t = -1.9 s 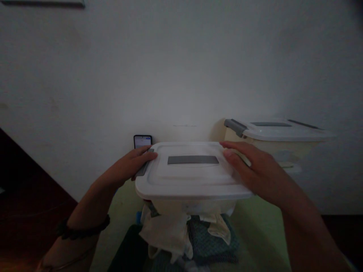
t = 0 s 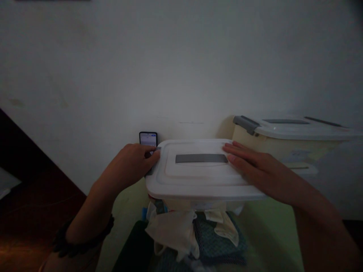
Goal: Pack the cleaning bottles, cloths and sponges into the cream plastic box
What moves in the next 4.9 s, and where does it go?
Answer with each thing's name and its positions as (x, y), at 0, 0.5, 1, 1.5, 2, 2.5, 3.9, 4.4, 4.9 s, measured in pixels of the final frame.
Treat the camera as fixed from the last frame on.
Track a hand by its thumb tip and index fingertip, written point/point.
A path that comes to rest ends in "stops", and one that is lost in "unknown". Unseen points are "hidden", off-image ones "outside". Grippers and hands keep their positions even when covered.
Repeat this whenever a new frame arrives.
white box lid with grey handle: (202, 166) (203, 166) (204, 163) (202, 164) (199, 166) (200, 169) (206, 174) (198, 168) (198, 168)
right hand: (228, 158)/(220, 149) (229, 159)/(221, 149) (230, 159)/(222, 150) (229, 158)/(222, 149) (216, 165)/(214, 152) (211, 174)/(206, 154) (215, 168)/(214, 153) (226, 177)/(216, 157) (226, 172)/(216, 154)

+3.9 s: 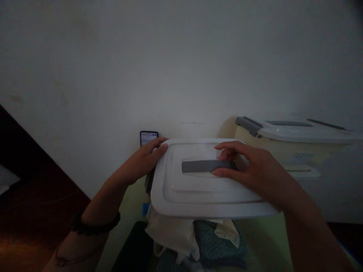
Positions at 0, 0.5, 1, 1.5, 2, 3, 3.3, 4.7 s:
cream plastic box: (201, 204) (198, 205) (199, 206) (200, 206) (197, 207) (204, 212) (203, 207) (184, 183)
white box lid with grey handle: (208, 175) (203, 169) (204, 169) (203, 169) (198, 173) (220, 174) (227, 169) (349, 213)
left hand: (169, 144)/(172, 142) (163, 144)/(168, 142) (189, 177)/(191, 155) (184, 171)/(188, 154) (190, 177)/(192, 156) (165, 134)/(178, 143) (181, 157)/(188, 150) (168, 153)/(169, 152)
right hand: (216, 169)/(216, 153) (229, 178)/(218, 158) (228, 173)/(218, 154) (238, 169)/(230, 153) (212, 178)/(205, 158) (226, 164)/(228, 164) (233, 160)/(238, 162) (352, 217)/(341, 208)

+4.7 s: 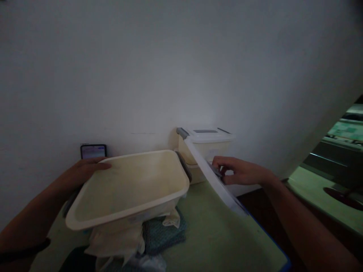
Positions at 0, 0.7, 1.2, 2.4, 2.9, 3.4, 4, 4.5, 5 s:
cream plastic box: (133, 190) (132, 192) (132, 192) (139, 186) (141, 189) (140, 185) (140, 192) (138, 184) (141, 189)
white box lid with grey handle: (213, 178) (227, 209) (221, 218) (197, 200) stops
left hand: (114, 165)/(118, 165) (113, 166)/(117, 164) (113, 165)/(115, 166) (111, 165)/(115, 166) (104, 157)/(106, 152) (90, 214)/(108, 179) (102, 177)/(99, 167) (99, 167)/(109, 163) (101, 169)/(110, 164)
right hand: (223, 181)/(219, 177) (237, 204)/(228, 198) (218, 213)/(215, 206) (174, 161)/(174, 158) (174, 167)/(169, 172) (176, 160)/(168, 156) (179, 164)/(177, 170) (175, 153)/(171, 154) (172, 163)/(169, 166)

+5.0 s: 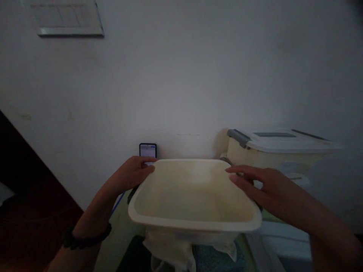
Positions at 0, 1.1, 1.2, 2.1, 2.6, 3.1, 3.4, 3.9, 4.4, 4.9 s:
cream plastic box: (193, 198) (207, 208) (207, 208) (204, 214) (205, 215) (218, 232) (214, 229) (198, 202) (208, 215) (218, 200)
left hand: (156, 168)/(161, 163) (149, 168)/(154, 191) (149, 167)/(151, 192) unknown
right hand: (232, 176)/(224, 177) (241, 172)/(242, 173) (241, 173)/(242, 173) (258, 159)/(252, 174) (255, 165)/(259, 180) (232, 182)/(248, 202) (234, 179)/(243, 194) (251, 171)/(236, 158) (242, 169)/(230, 158) (259, 163)/(246, 149)

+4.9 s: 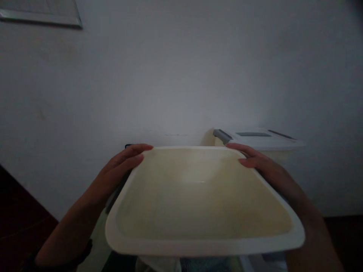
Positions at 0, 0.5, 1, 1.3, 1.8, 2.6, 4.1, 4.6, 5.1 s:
cream plastic box: (199, 199) (201, 193) (290, 226) (302, 249) (292, 239) (284, 241) stops
left hand: (146, 155)/(150, 151) (146, 159)/(152, 148) (192, 201)/(198, 174) (212, 250)/(216, 205) (199, 232)/(203, 209) (154, 213)/(162, 193) (151, 220)/(153, 198) (147, 222)/(154, 200) (157, 206)/(156, 189)
right hand: (238, 161)/(228, 149) (239, 156)/(235, 152) (315, 175)/(303, 172) (328, 197)/(322, 191) (307, 203)/(295, 187) (183, 230)/(178, 222) (182, 234)/(176, 219) stops

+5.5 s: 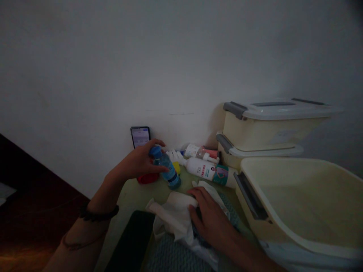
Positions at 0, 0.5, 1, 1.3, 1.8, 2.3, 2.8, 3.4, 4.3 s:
blue cleaner bottle: (166, 168) (167, 171) (166, 171) (167, 172) (166, 172) (166, 172) (166, 171) (183, 188) (171, 167)
left hand: (168, 170)/(165, 148) (170, 177)/(174, 160) (168, 179)/(174, 161) (169, 178)/(174, 160) (171, 180)/(174, 161) (171, 182)/(175, 161) (172, 181)/(176, 161) (180, 186)/(184, 162) (174, 170)/(177, 156)
right hand: (194, 207)/(186, 195) (193, 208)/(186, 196) (192, 207)/(186, 196) (193, 207)/(186, 197) (192, 208)/(185, 197) (192, 207)/(186, 197) (192, 208)/(185, 197) (191, 211)/(188, 189) (189, 210)/(192, 187)

